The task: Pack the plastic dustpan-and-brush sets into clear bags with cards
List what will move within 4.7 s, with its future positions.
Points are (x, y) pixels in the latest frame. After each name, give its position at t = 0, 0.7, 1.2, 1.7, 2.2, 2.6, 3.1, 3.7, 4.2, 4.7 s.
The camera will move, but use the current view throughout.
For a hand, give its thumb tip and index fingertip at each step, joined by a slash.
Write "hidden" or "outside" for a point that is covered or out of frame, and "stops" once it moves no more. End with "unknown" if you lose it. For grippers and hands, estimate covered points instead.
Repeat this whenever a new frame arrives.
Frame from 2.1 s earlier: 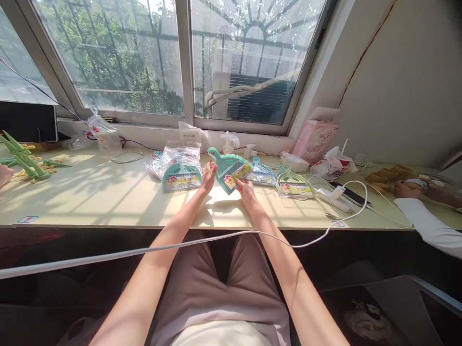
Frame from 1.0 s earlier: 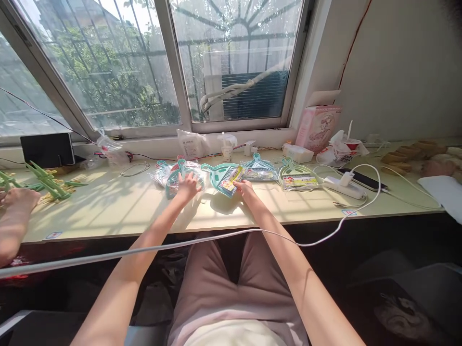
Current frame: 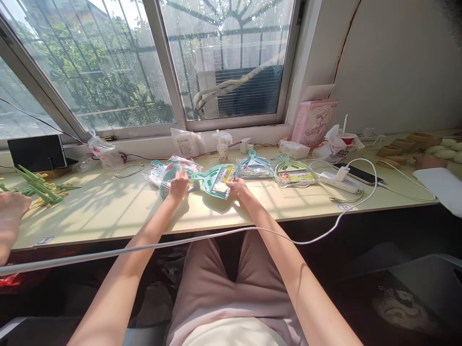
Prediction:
teal dustpan-and-brush set with card: (217, 180) (216, 177) (217, 175) (225, 173) (224, 166) (233, 159) (231, 158) (231, 165) (235, 165) (235, 163)
clear plastic bag: (184, 168) (191, 162) (193, 161) (209, 158) (221, 148) (231, 151) (230, 152) (230, 160) (235, 160) (235, 159)
left hand: (188, 182)/(189, 177) (191, 174)/(194, 174) (192, 172)/(195, 173) (210, 174)/(216, 176) (210, 160)/(213, 160) (233, 172)/(223, 167) (232, 176)/(227, 172) (231, 180)/(227, 172) (239, 189)/(238, 182) (236, 181)/(233, 175)
right hand: (224, 183)/(229, 178) (222, 181)/(227, 177) (222, 177)/(227, 175) (223, 175)/(229, 175) (227, 171)/(232, 172) (235, 171)/(239, 170) (233, 171)/(235, 166) (242, 164)/(235, 167) (242, 168)/(241, 170) (240, 169)/(241, 169)

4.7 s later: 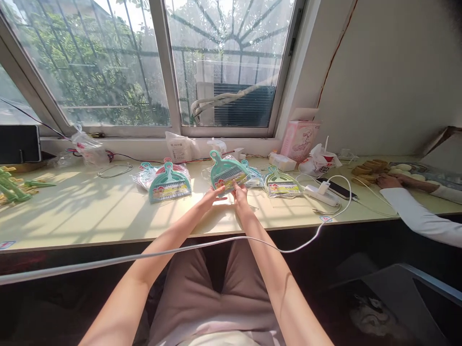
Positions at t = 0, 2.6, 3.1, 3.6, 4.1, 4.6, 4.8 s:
teal dustpan-and-brush set with card: (229, 172) (248, 173) (245, 175) stops
clear plastic bag: (229, 168) (247, 172) (245, 175) stops
teal plastic dustpan: (170, 184) (170, 184) (170, 184) (170, 184) (164, 189) (157, 190) (175, 175)
small teal brush: (170, 181) (170, 181) (170, 181) (170, 181) (166, 187) (159, 187) (176, 174)
yellow printed card: (171, 190) (171, 190) (171, 190) (171, 190) (164, 198) (155, 198) (179, 183)
clear plastic bag: (170, 183) (170, 183) (170, 183) (170, 183) (164, 188) (156, 189) (174, 174)
left hand: (229, 189)/(226, 183) (238, 189)/(231, 177) (238, 184)/(232, 178) (228, 181)/(227, 169) (152, 190)/(143, 193) (149, 182)/(143, 180) (165, 178)/(161, 170)
right hand: (233, 178)/(233, 178) (262, 185)/(264, 179) (259, 181)/(261, 175) (236, 200)/(222, 195) (234, 199)/(227, 200) (234, 198)/(228, 199) (232, 185)/(222, 185)

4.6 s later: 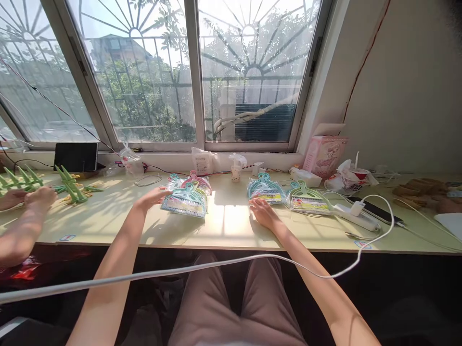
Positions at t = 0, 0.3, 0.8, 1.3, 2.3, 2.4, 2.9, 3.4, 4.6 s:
teal plastic dustpan: (186, 199) (201, 186) (221, 189) (228, 188) (234, 185) (230, 187) (208, 180) (232, 190) (233, 191)
small teal brush: (186, 196) (201, 184) (220, 187) (228, 188) (234, 185) (230, 186) (209, 181) (235, 189) (235, 189)
yellow printed card: (183, 206) (204, 193) (225, 194) (236, 196) (242, 193) (239, 195) hidden hidden (236, 216)
clear plastic bag: (186, 198) (201, 185) (221, 188) (227, 185) (191, 190) stops
left hand: (179, 191)/(173, 189) (192, 188)/(188, 181) (211, 193)/(202, 182) (218, 191)/(217, 184) (186, 181)/(171, 176) (210, 180)/(208, 176) (200, 183)/(197, 177) (229, 203)/(229, 190) (224, 200)/(230, 187)
right hand: (255, 211)/(249, 212) (253, 198)/(244, 197) (229, 199)/(226, 203) (233, 194)/(237, 191) (241, 189)/(244, 190) (236, 190)/(240, 191) (232, 202)/(229, 192) unknown

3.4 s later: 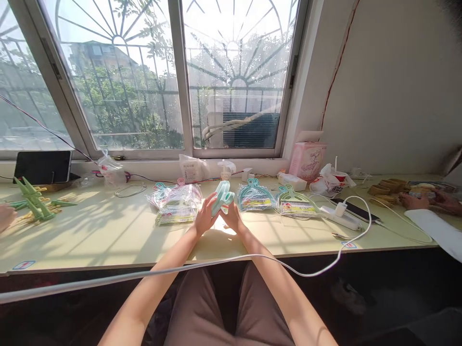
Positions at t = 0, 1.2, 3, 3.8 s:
teal plastic dustpan: (222, 197) (223, 198) hidden (227, 216)
small teal brush: (224, 196) (225, 196) (274, 234) (227, 216)

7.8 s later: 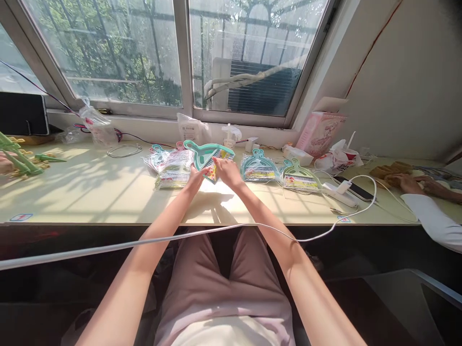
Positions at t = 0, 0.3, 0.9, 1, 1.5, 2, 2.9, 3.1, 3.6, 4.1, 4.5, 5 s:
teal plastic dustpan: (209, 157) (213, 157) (219, 161) (223, 159) (224, 158) (222, 177) (229, 165) (227, 168) (218, 172) (245, 157) (237, 158) (229, 164)
small teal brush: (209, 157) (213, 157) (219, 161) (222, 158) (224, 157) (221, 177) (229, 165) (227, 168) (218, 173) (245, 157) (235, 155) (228, 161)
yellow printed card: (219, 164) (218, 167) (225, 168) (229, 165) (231, 164) (231, 179) (237, 173) (241, 174) (238, 176) (254, 172) (250, 170) (245, 169)
clear plastic bag: (177, 165) (177, 165) (177, 165) (177, 165) (187, 163) (187, 156) (212, 139) (218, 141) (231, 144) (243, 147) (239, 150) (231, 155)
right hand: (213, 159)/(213, 166) (225, 159)/(234, 155) (222, 168)/(225, 166) (225, 167)/(231, 166) (230, 168)/(235, 167) (232, 181)/(236, 177) (233, 176)/(238, 172) (231, 178)/(237, 175) (227, 180)/(232, 177) (245, 175)/(247, 172) (240, 178)/(247, 174) (236, 177)/(241, 174)

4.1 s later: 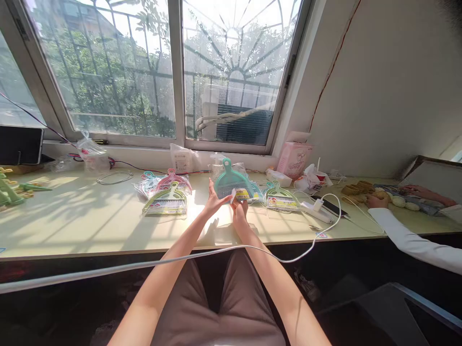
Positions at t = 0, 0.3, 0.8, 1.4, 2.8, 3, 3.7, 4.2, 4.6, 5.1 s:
teal plastic dustpan: (231, 182) (224, 182) (218, 188) (225, 185) (238, 187) (234, 184) (237, 186) (240, 192) (248, 200) (250, 199)
small teal brush: (231, 182) (223, 180) (216, 185) (224, 183) (238, 185) (233, 183) (237, 184) (240, 190) (248, 198) (250, 198)
yellow printed card: (240, 194) (237, 193) (232, 192) (235, 193) (239, 197) (236, 194) (240, 195) (241, 201) (249, 208) (250, 210)
clear plastic bag: (228, 173) (225, 175) (218, 180) (220, 182) (236, 182) (232, 180) (238, 183) (240, 190) (248, 200) (250, 199)
left hand: (233, 195)/(213, 176) (230, 199)/(241, 198) unknown
right hand: (232, 197)/(234, 195) (228, 200)/(234, 196) (224, 200)/(229, 197) (227, 202)/(233, 200) (236, 196)/(241, 198) (234, 195)/(237, 195) (238, 200)/(243, 198) (255, 209)/(255, 211) (261, 204)/(265, 209) (261, 209)/(264, 203)

